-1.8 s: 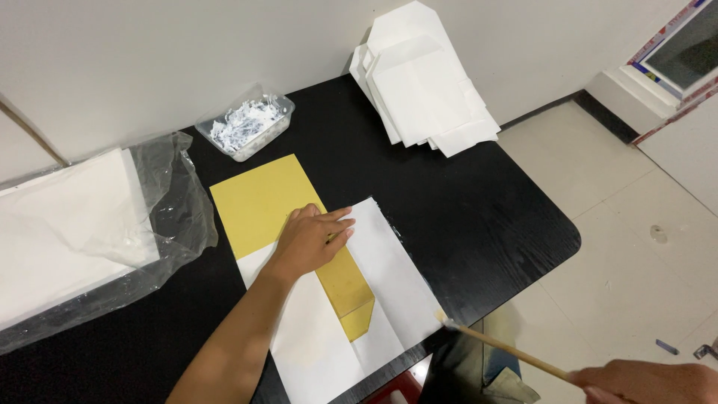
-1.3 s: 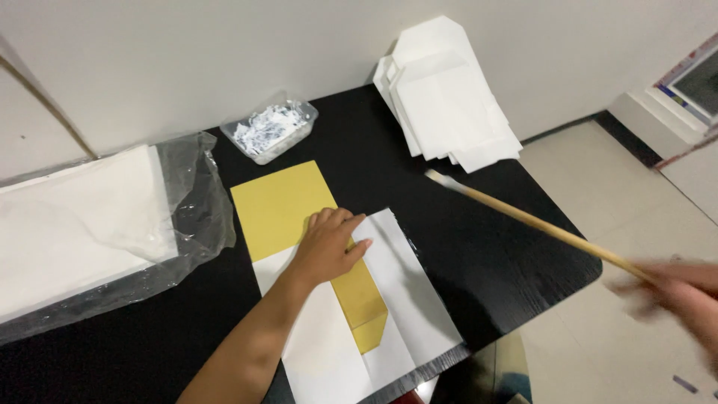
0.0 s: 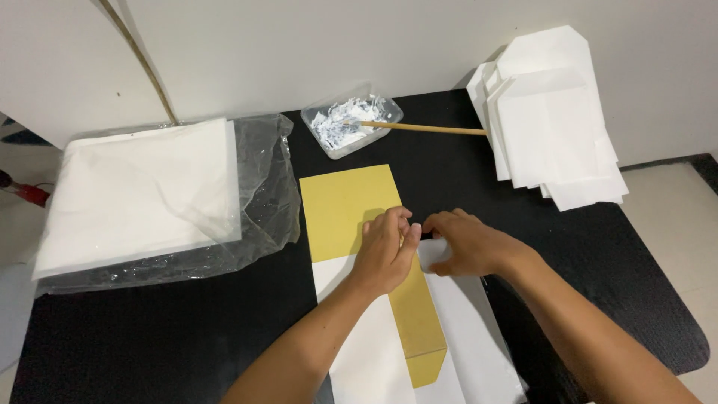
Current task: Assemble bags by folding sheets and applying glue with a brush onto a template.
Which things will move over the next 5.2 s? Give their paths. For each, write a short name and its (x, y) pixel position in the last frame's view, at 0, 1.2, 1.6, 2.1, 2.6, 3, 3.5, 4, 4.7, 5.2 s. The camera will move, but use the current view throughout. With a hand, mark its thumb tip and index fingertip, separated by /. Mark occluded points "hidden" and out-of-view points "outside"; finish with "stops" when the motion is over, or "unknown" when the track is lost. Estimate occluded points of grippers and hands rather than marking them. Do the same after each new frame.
white paper sheet: (409, 331) (411, 334) (416, 342) (416, 342) (402, 348) (398, 355) (396, 345) (399, 338) (405, 345) (403, 351)
yellow cardboard template: (363, 252) (360, 252) (372, 263) (372, 263) (372, 263) (372, 263) (372, 263) (372, 263) (380, 264) (379, 270)
left hand: (417, 226)/(410, 219) (412, 222)/(412, 218) (403, 211)/(413, 214) (362, 373)/(348, 314) (382, 386)/(358, 303) (383, 386)/(360, 300) (383, 383)/(359, 299) (382, 379)/(360, 295) outside/(362, 362) outside/(380, 355)
right hand: (433, 271)/(427, 236) (471, 190)/(435, 242) (544, 276)/(462, 268) (538, 281)/(466, 265) (529, 285)/(445, 266) (506, 346)/(417, 333) (401, 396)/(397, 328) outside outside/(439, 353) (436, 372)/(428, 337)

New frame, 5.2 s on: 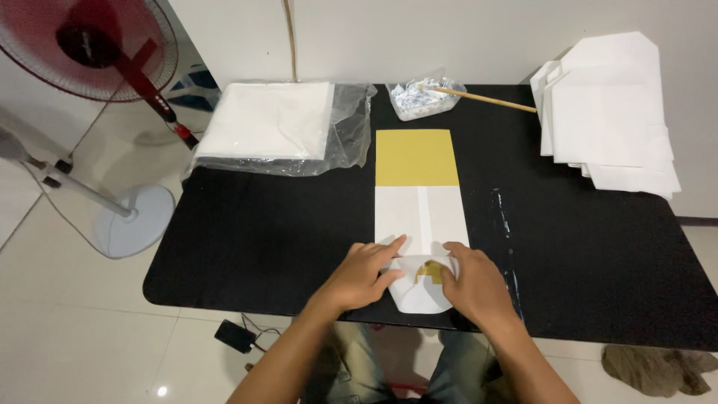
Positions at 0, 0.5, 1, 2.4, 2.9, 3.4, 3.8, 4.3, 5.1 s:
white paper sheet: (422, 245) (417, 243) (414, 234) (413, 234) (413, 235) (412, 237) (411, 245) (409, 255) (410, 252)
yellow cardboard template: (417, 186) (415, 186) (414, 178) (413, 177) (413, 177) (411, 179) (408, 187) (403, 195) (403, 191)
left hand: (397, 272)/(404, 239) (405, 246)/(405, 224) (414, 232)/(408, 214) (397, 237)/(408, 219) (403, 264)/(411, 235) (403, 292)/(406, 244) (419, 303)/(405, 248) (389, 260)/(383, 230) (394, 248)/(396, 243)
right hand: (445, 270)/(445, 248) (447, 263)/(443, 241) (435, 240)/(431, 229) (426, 250)/(421, 230) (421, 270)/(424, 244) (418, 295)/(424, 248) (425, 291)/(423, 254) (433, 262)/(432, 244) (431, 254)/(429, 250)

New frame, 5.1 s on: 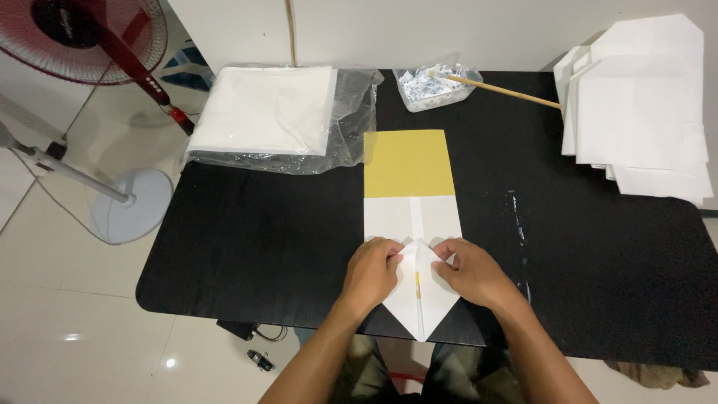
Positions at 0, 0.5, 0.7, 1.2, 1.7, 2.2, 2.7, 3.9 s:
left hand: (398, 256)/(401, 250) (399, 260)/(401, 256) (399, 257)/(400, 250) (416, 252)/(413, 251) (414, 242)/(415, 240) (405, 263)/(408, 252) (405, 294)/(412, 273) (412, 346)/(414, 302)
right hand: (438, 264)/(436, 258) (439, 268)/(433, 258) (441, 261)/(435, 255) (433, 254)/(429, 255) (429, 244)/(423, 243) (447, 265)/(441, 260) (431, 273)/(439, 271) (433, 347)/(427, 304)

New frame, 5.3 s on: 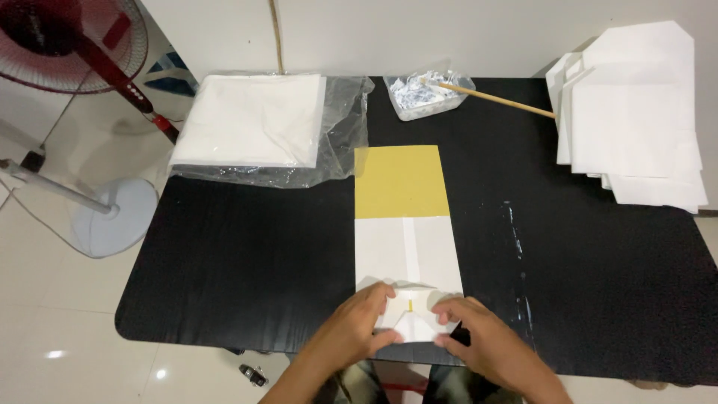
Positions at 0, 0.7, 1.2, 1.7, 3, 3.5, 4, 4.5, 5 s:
wooden glue brush: (491, 99) (488, 80) (537, 156) (542, 299) (516, 290) (517, 293) (531, 284) (527, 285) (526, 291)
left hand: (399, 342)/(393, 304) (400, 274)/(401, 264) (402, 279)/(394, 271) (412, 292)/(394, 269) stops
right hand: (436, 337)/(435, 315) (521, 88)/(515, 90) (628, 166)/(617, 171) (600, 297)/(584, 297) (571, 287)/(555, 291) (577, 277)/(559, 298) (596, 274)/(574, 292) (589, 273)/(568, 289) (585, 279)/(569, 292)

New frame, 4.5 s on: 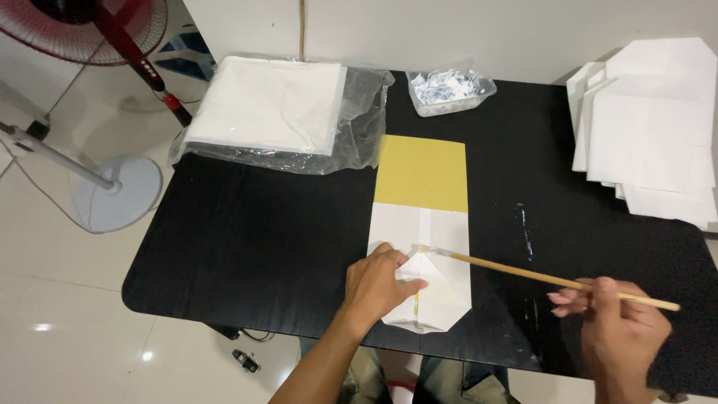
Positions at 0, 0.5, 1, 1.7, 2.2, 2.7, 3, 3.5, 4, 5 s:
wooden glue brush: (546, 278) (546, 285) (560, 303) (562, 307) (566, 304) (552, 298) (520, 291) (538, 291) (522, 285) (549, 132)
left hand: (425, 284)/(404, 262) (425, 283)/(404, 264) (425, 283)/(404, 262) (425, 282)/(411, 258) (424, 282)/(410, 255) (424, 285)/(406, 252) (424, 287)/(401, 243) (425, 288)/(400, 238) (425, 287)/(400, 237) (436, 285)/(417, 261)
right hand: (604, 274)/(581, 288) (600, 279)/(582, 292) (617, 298)/(599, 319) (618, 301)/(597, 323) (621, 297)/(604, 312) (610, 295)/(593, 310) (565, 284)/(547, 306) (593, 289)/(567, 313) (564, 285)/(546, 298) (599, 134)/(586, 138)

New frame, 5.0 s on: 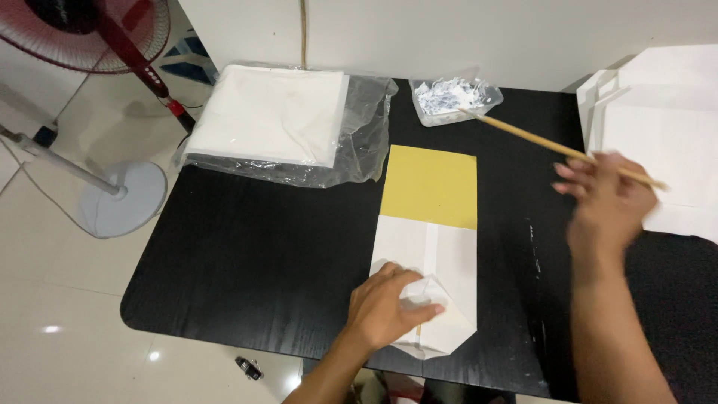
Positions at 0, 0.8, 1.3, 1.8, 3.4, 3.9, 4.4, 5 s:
wooden glue brush: (558, 148) (504, 117) (504, 117) (504, 117) (503, 99) (493, 89) (502, 91) (574, 330)
white paper sheet: (424, 285) (421, 285) (422, 303) (422, 317) hidden hidden (422, 284) (424, 299)
clear plastic glue tub: (454, 100) (454, 100) (454, 100) (454, 100) (454, 100) (452, 96) (445, 86) (446, 103)
left hand: (440, 308)/(420, 280) (426, 372)/(424, 307) (408, 400)/(424, 317) (406, 380)/(406, 360) unknown
right hand: (611, 152)/(597, 155) (483, 230)/(487, 210) (416, 393)/(421, 332) (434, 392)/(435, 367) (542, 101)/(537, 102) (527, 77)/(520, 85) (536, 94)/(529, 94) (665, 338)/(653, 330)

